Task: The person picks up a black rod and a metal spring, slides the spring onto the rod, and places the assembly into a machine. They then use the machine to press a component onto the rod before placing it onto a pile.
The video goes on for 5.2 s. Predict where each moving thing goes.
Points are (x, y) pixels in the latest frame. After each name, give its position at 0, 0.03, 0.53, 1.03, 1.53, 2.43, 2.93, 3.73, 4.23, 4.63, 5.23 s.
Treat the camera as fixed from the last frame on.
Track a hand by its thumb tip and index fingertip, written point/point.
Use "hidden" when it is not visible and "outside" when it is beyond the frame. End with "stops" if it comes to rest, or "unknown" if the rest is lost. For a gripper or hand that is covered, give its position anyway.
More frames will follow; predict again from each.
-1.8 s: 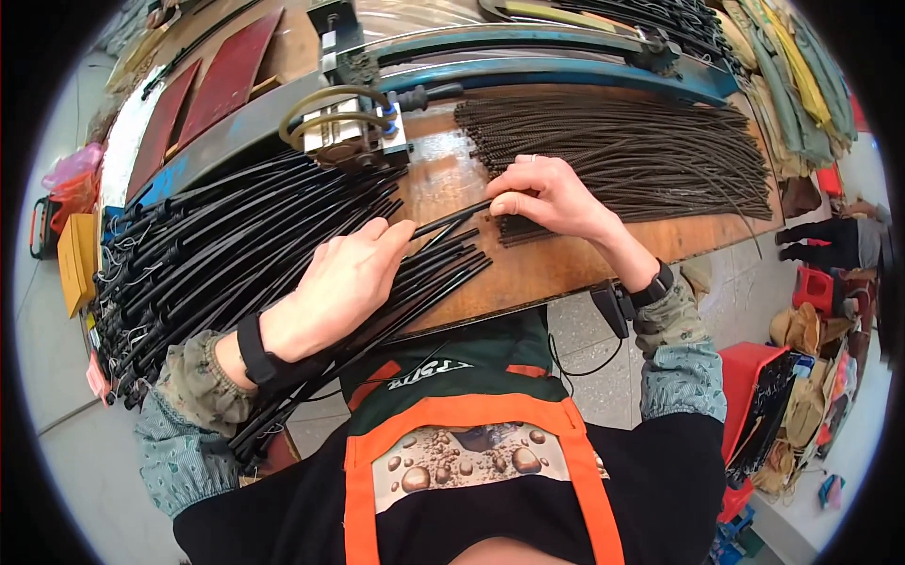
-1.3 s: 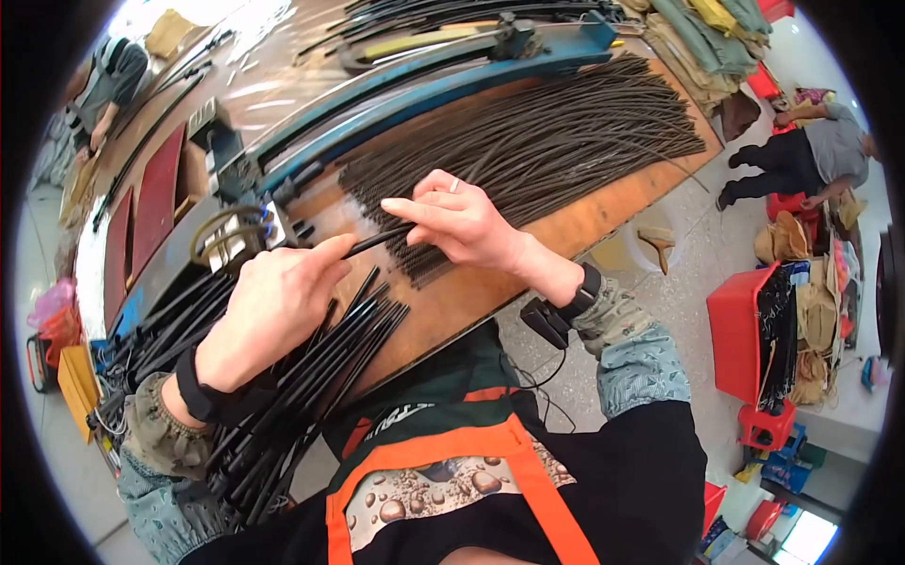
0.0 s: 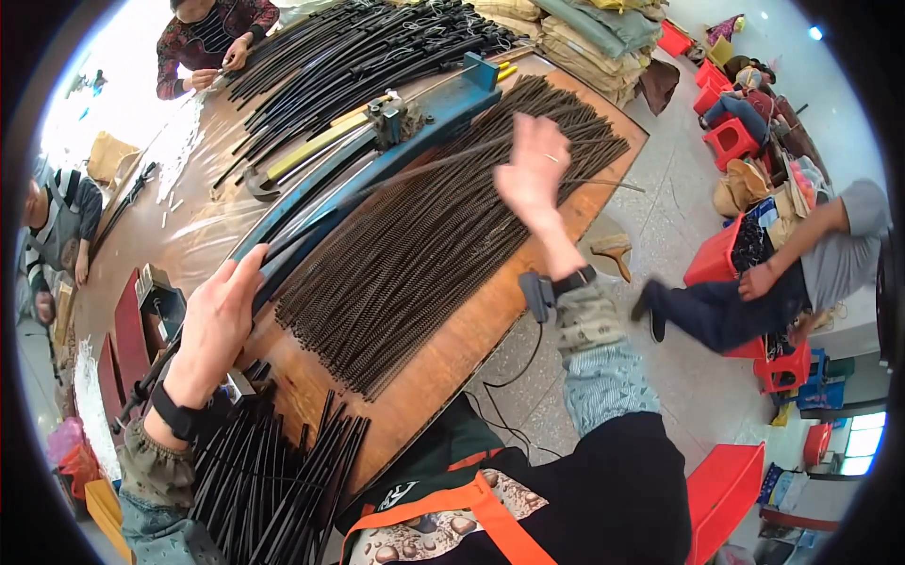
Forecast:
black rod: (215, 308) (215, 311) (230, 305) (229, 298) (209, 298) (154, 391) (149, 424) (114, 496) (121, 484) (150, 396) (153, 397)
long metal spring: (474, 151) (474, 148) (471, 173) (461, 185) (446, 157) (302, 275) (261, 315) (108, 308) (115, 353) hidden hidden
left hand: (260, 281)/(268, 246) (259, 282)/(267, 246) (265, 288)/(271, 244) (263, 295)/(275, 249) (246, 295)/(254, 260) (191, 366)/(204, 329) (185, 402)/(191, 369) (112, 467)/(98, 449) (124, 442)/(115, 426) (179, 352)/(172, 347) (180, 349)/(176, 351)
right hand: (487, 168)/(505, 124) (531, 171)/(556, 134) (512, 157)/(495, 138) (474, 137)/(467, 128) (482, 135)/(479, 129) (315, 290)/(292, 266) (257, 341)/(237, 318) (165, 329)/(164, 325) (199, 289)/(200, 282) (303, 195)/(310, 192) (292, 205)/(300, 200)

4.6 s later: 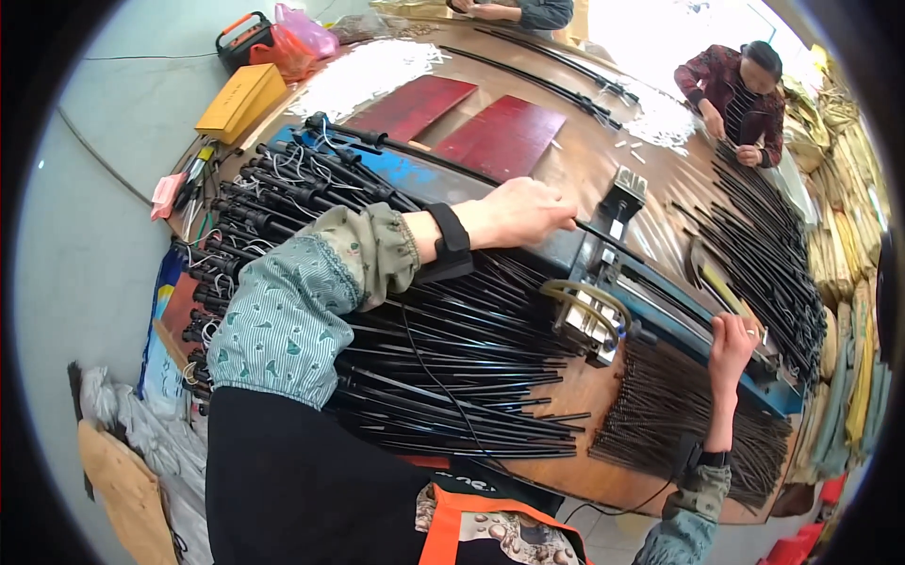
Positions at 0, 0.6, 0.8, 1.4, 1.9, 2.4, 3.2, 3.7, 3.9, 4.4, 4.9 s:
black rod: (488, 182) (479, 183) (480, 185) (495, 189) (486, 142) (412, 232) hidden hidden hidden hidden hidden
black rod: hidden hidden hidden hidden hidden hidden (509, 338) (513, 339) (510, 338) (548, 364) (670, 290)
long metal spring: hidden hidden hidden hidden hidden hidden hidden hidden hidden (687, 458) (746, 421)
left hand: (566, 228)/(566, 216) (560, 222)/(553, 215) (562, 224)/(555, 219) (561, 224)/(550, 218) (545, 182)/(542, 179) (475, 269)/(472, 262) (567, 376)/(570, 366) (569, 375)/(578, 366) (567, 374)/(575, 364) (592, 404)/(591, 394) (683, 324)/(703, 326)
right hand: (716, 320)/(718, 324) (706, 311)/(709, 316) (707, 314)/(709, 317) (646, 346)/(652, 325) (632, 354)/(644, 345) (639, 366)/(647, 367) (664, 391)/(672, 387) (635, 400)/(634, 387) (634, 399)/(635, 385) (615, 421)/(626, 395) (720, 382)/(738, 369)

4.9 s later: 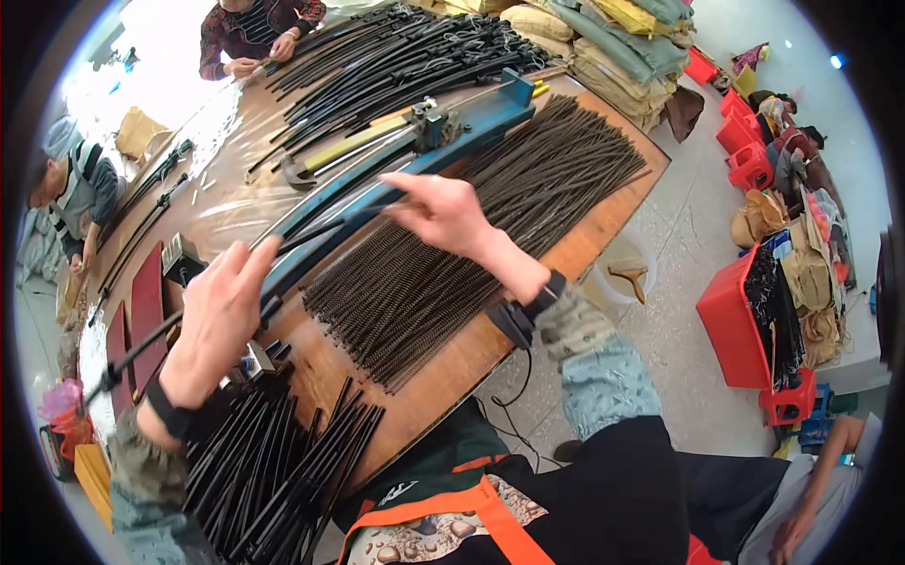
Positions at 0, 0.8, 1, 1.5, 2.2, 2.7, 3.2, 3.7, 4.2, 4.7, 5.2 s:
black rod: (205, 299) (210, 299) (167, 336) (160, 381) (91, 434) (102, 441) (151, 358) (154, 373) (151, 377) (162, 364) (137, 366)
long metal spring: (474, 177) (412, 196) (358, 236) (297, 276) (141, 235) (125, 280) hidden hidden hidden hidden hidden
left hand: (257, 276)/(271, 248) (246, 282)/(262, 240) (203, 312)/(210, 274) (194, 357)/(203, 329) (93, 409)/(82, 385) (106, 413)/(94, 393) (184, 330)/(184, 318) (189, 326)/(187, 330) (190, 328)/(187, 332) (193, 328)/(189, 332) (166, 362)/(163, 357)
right hand: (400, 203)/(396, 175) (356, 220)/(356, 194) (349, 250)/(345, 231) (291, 303)/(279, 281) (176, 304)/(172, 300) (183, 330)/(184, 324) (324, 187)/(331, 184) (309, 204)/(319, 199) (296, 256)/(276, 251) (298, 304)/(288, 290) (342, 286)/(348, 266)

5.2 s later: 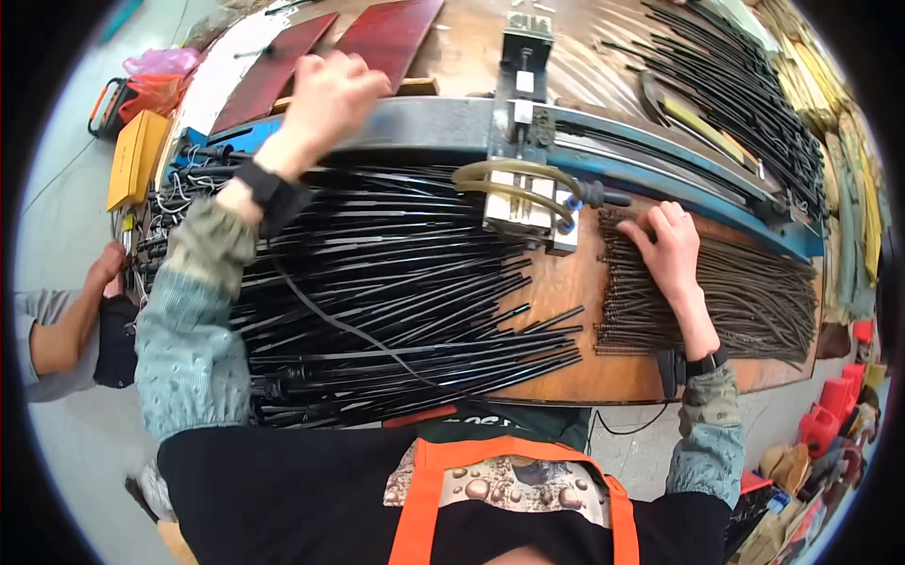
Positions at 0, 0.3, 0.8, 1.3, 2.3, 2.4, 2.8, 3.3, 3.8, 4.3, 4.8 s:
black rod: (339, 71) (360, 174) hidden hidden hidden hidden hidden hidden hidden hidden hidden
black rod: hidden hidden (365, 239) (430, 254) (436, 218) (436, 207) (609, 136) (632, 137) (612, 153) (615, 170) (626, 159)
long metal spring: hidden hidden hidden (727, 325) (728, 297) (731, 302) (770, 269) (777, 266) (755, 266) (749, 294) (712, 275)
left hand: (382, 98)/(386, 91) (435, 189)/(442, 176) (423, 256)/(469, 238) (495, 277)/(552, 259) (574, 272)/(597, 257) (584, 270)/(613, 258) (646, 170)/(682, 165) (671, 167)/(687, 164) (653, 190)/(673, 186) (638, 197)/(663, 191) (646, 177)/(670, 169)
right hand: (624, 222)/(643, 216) (613, 228)/(624, 227) (609, 267)/(608, 255) (636, 308)/(634, 278) (660, 281)/(652, 250) (663, 282)/(659, 252) (737, 238)/(755, 222) (748, 221)/(760, 212) (718, 232)/(727, 224) (732, 287)/(745, 272) (718, 380)/(743, 393)

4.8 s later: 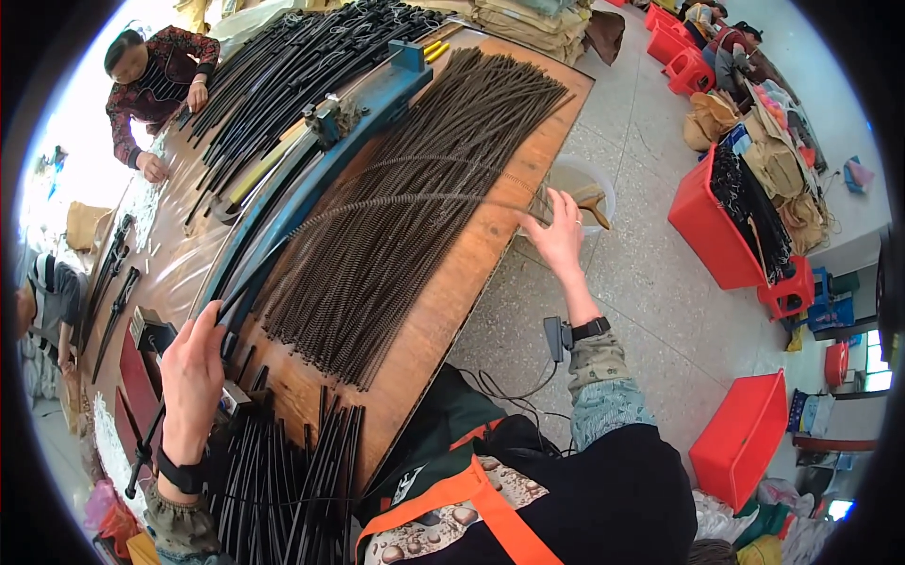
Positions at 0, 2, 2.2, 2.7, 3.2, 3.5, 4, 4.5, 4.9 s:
black rod: (191, 353) (206, 356) (199, 361) (177, 434) (172, 451) (159, 471) (133, 528) (148, 523) (156, 469)
long metal spring: (403, 199) (400, 129) (395, 150) (308, 263) (274, 299) (232, 314) (107, 318) (113, 375) hidden
left hand: (211, 330)/(211, 303) (214, 345)/(215, 313) (214, 350)/(216, 313) (207, 399)/(203, 364) (193, 430)/(185, 401) (163, 442)/(150, 418) (127, 505)/(114, 493) (143, 501)/(133, 491) (166, 429)/(159, 420)
right hand: (520, 222)/(554, 189) (517, 163)/(524, 157) (518, 161)/(523, 141) (307, 290)/(286, 268) (254, 334)/(230, 323) (250, 314)/(234, 303) (147, 364)/(149, 364) (171, 399)/(171, 391) (237, 233)/(237, 229)

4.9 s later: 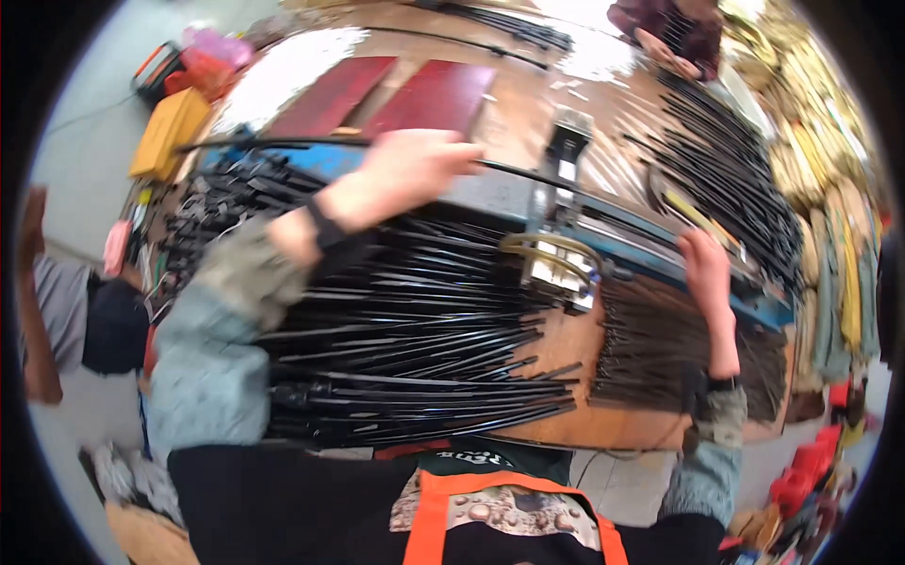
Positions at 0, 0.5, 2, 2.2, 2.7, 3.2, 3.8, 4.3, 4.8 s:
black rod: (396, 147) (426, 151) (473, 159) (443, 123) (396, 215) hidden hidden hidden hidden
black rod: hidden hidden hidden hidden hidden (371, 237) (500, 314) (592, 236) (625, 226)
long metal spring: hidden hidden hidden hidden hidden hidden (710, 389) (730, 341) (728, 332)
left hand: (472, 170)/(480, 157) (517, 181)/(506, 177) (516, 173)/(508, 169) (469, 139)/(473, 134) (447, 241)/(456, 235) (427, 268)/(458, 249) (535, 331)/(575, 318) (614, 278)/(632, 270) (636, 266)/(653, 260)
right hand: (684, 242)/(685, 239) (683, 245)/(687, 248) (612, 287)/(617, 270) (617, 295)/(640, 267) (623, 304)/(637, 291) (623, 306)/(624, 296) (621, 356)/(626, 340) (685, 316)/(713, 295) (706, 306)/(710, 302)

